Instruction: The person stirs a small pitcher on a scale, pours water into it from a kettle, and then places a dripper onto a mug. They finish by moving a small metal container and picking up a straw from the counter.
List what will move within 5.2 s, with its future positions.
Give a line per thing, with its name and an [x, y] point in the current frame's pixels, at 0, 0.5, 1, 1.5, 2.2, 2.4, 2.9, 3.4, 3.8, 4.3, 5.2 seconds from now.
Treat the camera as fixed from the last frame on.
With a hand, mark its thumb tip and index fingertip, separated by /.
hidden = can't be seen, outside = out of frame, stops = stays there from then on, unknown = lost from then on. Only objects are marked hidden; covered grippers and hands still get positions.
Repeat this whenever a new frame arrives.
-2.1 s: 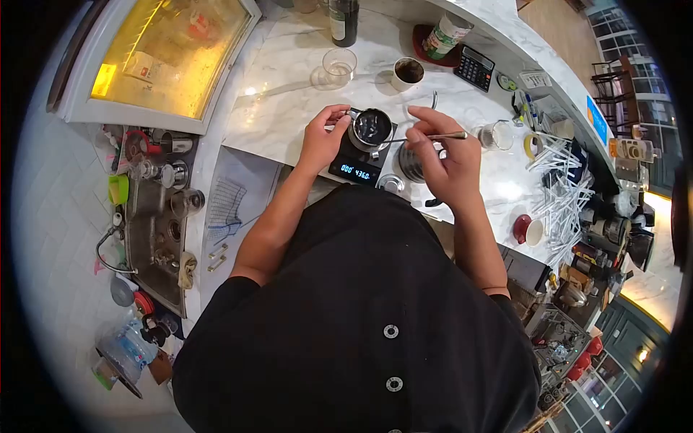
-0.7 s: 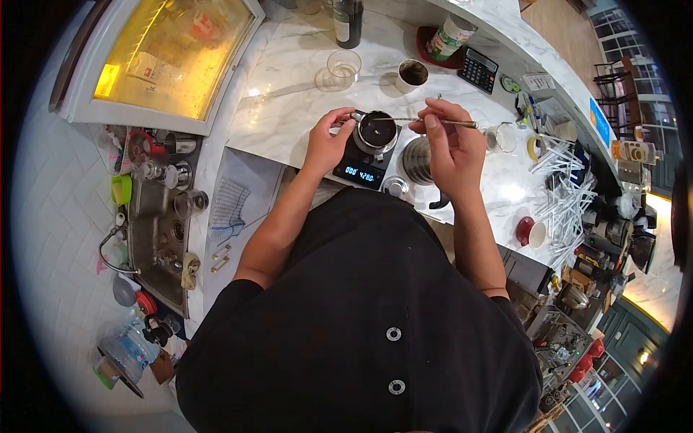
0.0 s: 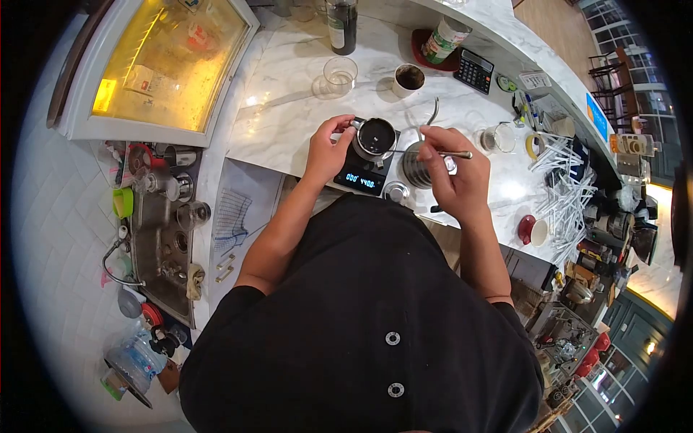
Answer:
long metal bar spoon: [427, 152] [423, 128] [415, 161] [428, 130] [417, 135] [427, 128] [423, 159] [429, 127] [426, 154] [422, 123] [423, 123]
right hand: [420, 150]/[422, 132] [434, 131]/[431, 115] [412, 159]/[410, 141] [438, 133]/[438, 118] [418, 133]/[416, 118] [437, 128]/[435, 112] [417, 158]/[419, 139] [445, 125]/[454, 104] [422, 154]/[429, 128] [434, 120]/[444, 107] [433, 116]/[434, 105]

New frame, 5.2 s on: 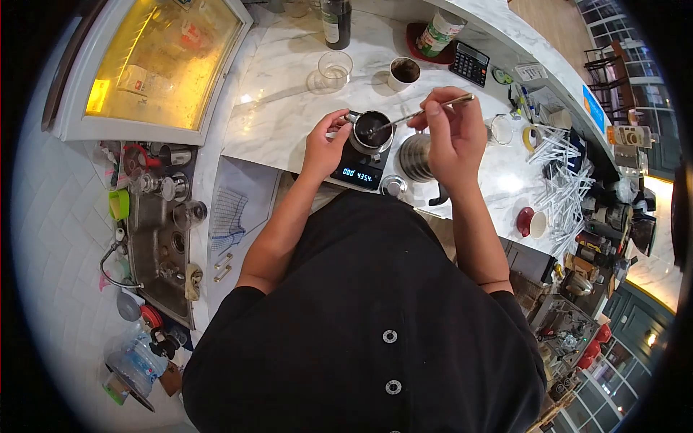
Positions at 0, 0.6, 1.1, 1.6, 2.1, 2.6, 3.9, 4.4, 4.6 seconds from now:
long metal bar spoon: [420, 114] [426, 133] [418, 98] [415, 134] [428, 115] [411, 116] [444, 134] [423, 153] [421, 154]
right hand: [430, 105]/[431, 95] [429, 128]/[436, 115] [424, 94]/[424, 85] [400, 136]/[403, 121] [437, 113]/[440, 105] [406, 114]/[412, 97] [463, 132]/[475, 128] [416, 150]/[434, 137] [417, 149]/[436, 138]

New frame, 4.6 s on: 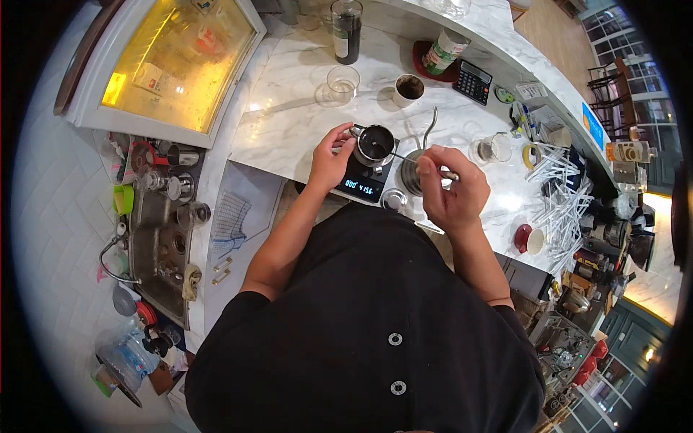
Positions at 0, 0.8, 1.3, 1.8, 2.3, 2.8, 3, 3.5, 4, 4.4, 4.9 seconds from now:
long metal bar spoon: [419, 165] [409, 160] [422, 143] [430, 131] [430, 134] [427, 137] [426, 137] [434, 136] [419, 133] [427, 129] [417, 149]
left hand: [353, 142]/[351, 126] [354, 139]/[353, 122] [353, 135]/[354, 124] [347, 130]/[353, 124] stops
right hand: [416, 160]/[433, 149] [405, 161]/[418, 144] [439, 133]/[447, 114] [450, 121]/[458, 104] [435, 128]/[442, 114] [433, 124]/[436, 112] [433, 124]/[435, 114] [461, 126]/[464, 114] [438, 122]/[436, 106] [449, 121]/[450, 106] [413, 143]/[423, 124]

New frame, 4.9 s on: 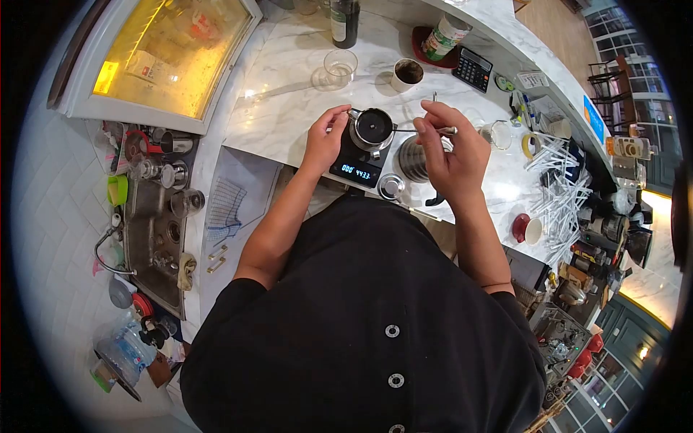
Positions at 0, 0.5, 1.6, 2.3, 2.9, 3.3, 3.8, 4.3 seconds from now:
long metal bar spoon: [418, 131] [406, 120] [404, 124] [412, 132] [410, 113] [403, 131] [387, 123] [412, 109]
right hand: [414, 125]/[424, 106] [405, 108]/[411, 91] [409, 118]/[418, 105] [421, 135]/[431, 127] [431, 118]/[436, 103] [411, 137]/[417, 122] [395, 124]/[397, 109] [429, 112]/[435, 100]

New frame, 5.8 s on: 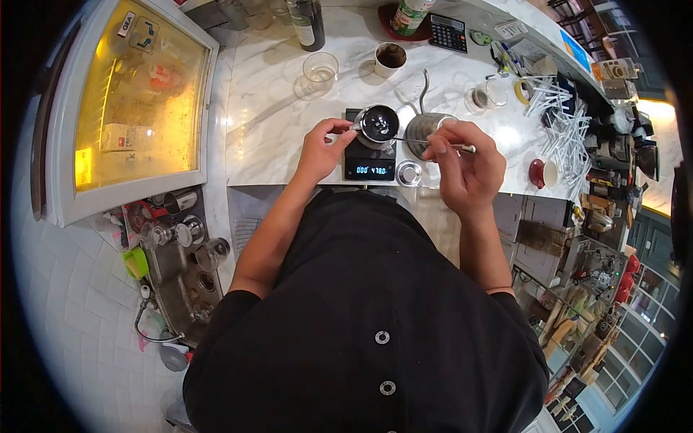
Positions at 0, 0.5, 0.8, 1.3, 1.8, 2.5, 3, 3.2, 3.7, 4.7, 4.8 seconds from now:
long metal bar spoon: [431, 143] [437, 111] [435, 136] [435, 109] [427, 129] [458, 113] [483, 104] [489, 86] [438, 13] [401, 15] [401, 15]
left hand: [352, 134]/[349, 126] [352, 134]/[350, 126] [352, 133]/[350, 125] [352, 134]/[350, 126] [354, 134]/[351, 124] [352, 137]/[345, 123] [355, 138]/[344, 123] [346, 135]/[337, 122] [326, 126]/[329, 117] [324, 134]/[329, 126] [325, 133]/[330, 125]
right hand: [434, 140]/[442, 122] [452, 111]/[454, 95] [438, 133]/[444, 121] [449, 111]/[457, 95] [424, 124]/[429, 108] [502, 113]/[505, 103] [527, 91]/[523, 89] [542, 72]/[536, 69] outside outside outside/[397, 0]

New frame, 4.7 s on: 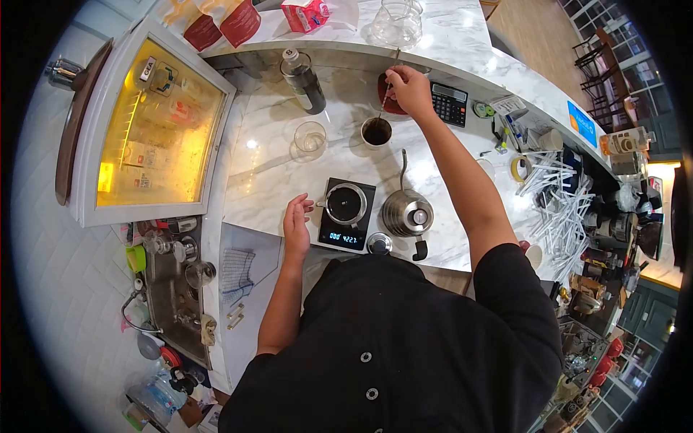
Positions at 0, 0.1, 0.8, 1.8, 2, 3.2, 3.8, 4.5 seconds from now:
steel gooseneck kettle: [407, 213] [407, 213] [407, 213] [413, 216] [423, 220] [405, 265] stops
left hand: [297, 204]/[306, 195] [299, 204]/[307, 195] [300, 215]/[308, 206] [313, 262]/[306, 247] [309, 251]/[302, 238] [321, 205]/[321, 197] stops
right hand: [388, 73]/[387, 74] [388, 74]/[389, 74] [418, 125]/[417, 117] [436, 235]/[428, 245] [451, 237]/[444, 250] [427, 287]/[433, 302] [429, 294]/[434, 311] [424, 290]/[429, 303]

